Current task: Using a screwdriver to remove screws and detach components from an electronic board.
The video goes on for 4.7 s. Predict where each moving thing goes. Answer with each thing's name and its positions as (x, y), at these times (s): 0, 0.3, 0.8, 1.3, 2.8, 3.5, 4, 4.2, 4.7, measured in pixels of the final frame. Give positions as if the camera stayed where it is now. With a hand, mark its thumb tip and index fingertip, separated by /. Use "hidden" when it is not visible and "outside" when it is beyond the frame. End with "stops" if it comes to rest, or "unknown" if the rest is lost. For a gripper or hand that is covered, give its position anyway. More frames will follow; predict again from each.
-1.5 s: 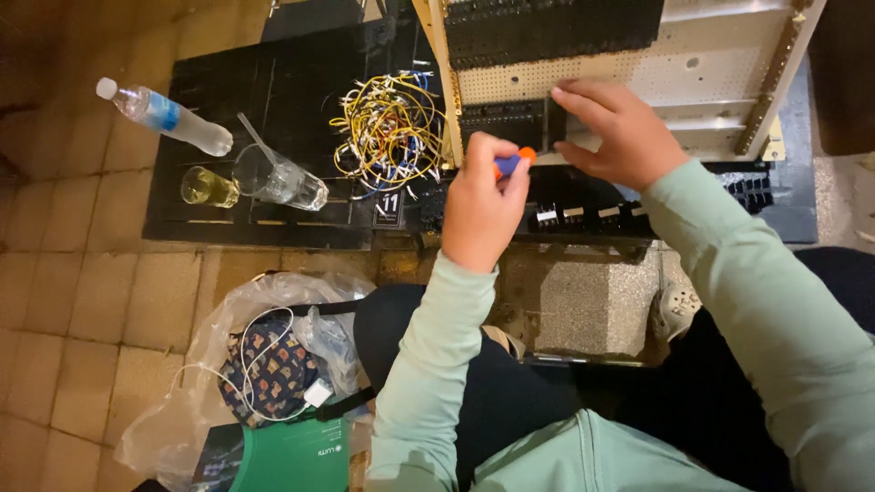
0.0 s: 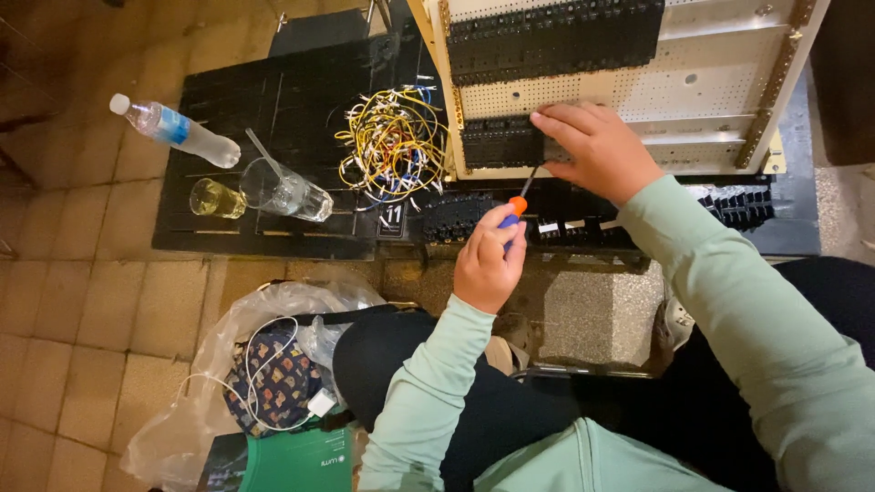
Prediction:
blue and orange screwdriver: (515, 208) (516, 207) (523, 204) (445, 196) (483, 199) (497, 205) (485, 193) (486, 192) (497, 208)
black terminal block: (536, 141) (535, 141) (536, 143) (551, 126) hidden hidden hidden hidden hidden
left hand: (522, 226)/(514, 231) (523, 225)/(514, 229) (531, 221)/(525, 225) (450, 195)/(429, 191) (490, 204)/(476, 208) (506, 219)/(498, 221) (488, 207)/(475, 201) (491, 205)/(479, 202) (507, 234)/(502, 228)
right hand: (541, 159)/(532, 116) (543, 160)/(531, 118) (543, 157)/(531, 118) (545, 157)/(546, 98) (520, 162)/(516, 124) stops

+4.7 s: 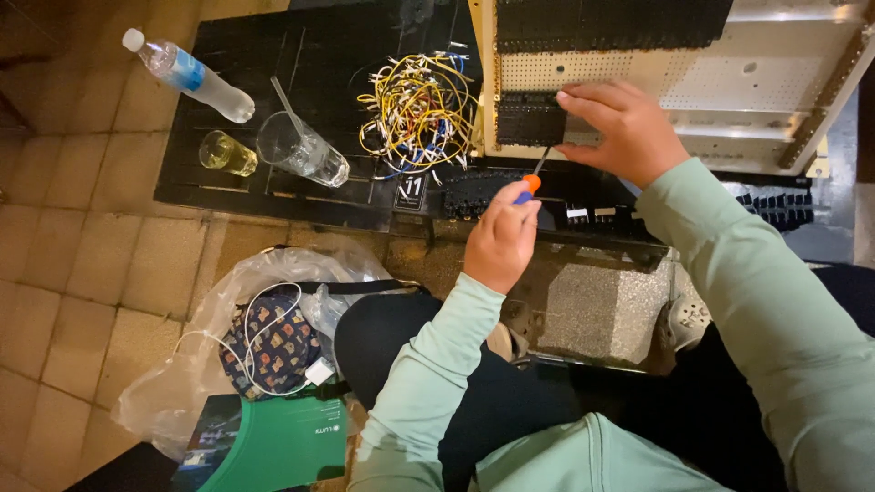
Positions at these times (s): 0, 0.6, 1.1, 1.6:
blue and orange screwdriver: (529, 184) (527, 167) (537, 155) (524, 178)
left hand: (535, 213)/(532, 207) (538, 184)/(529, 183) (542, 159)/(530, 150) (531, 197)/(515, 194)

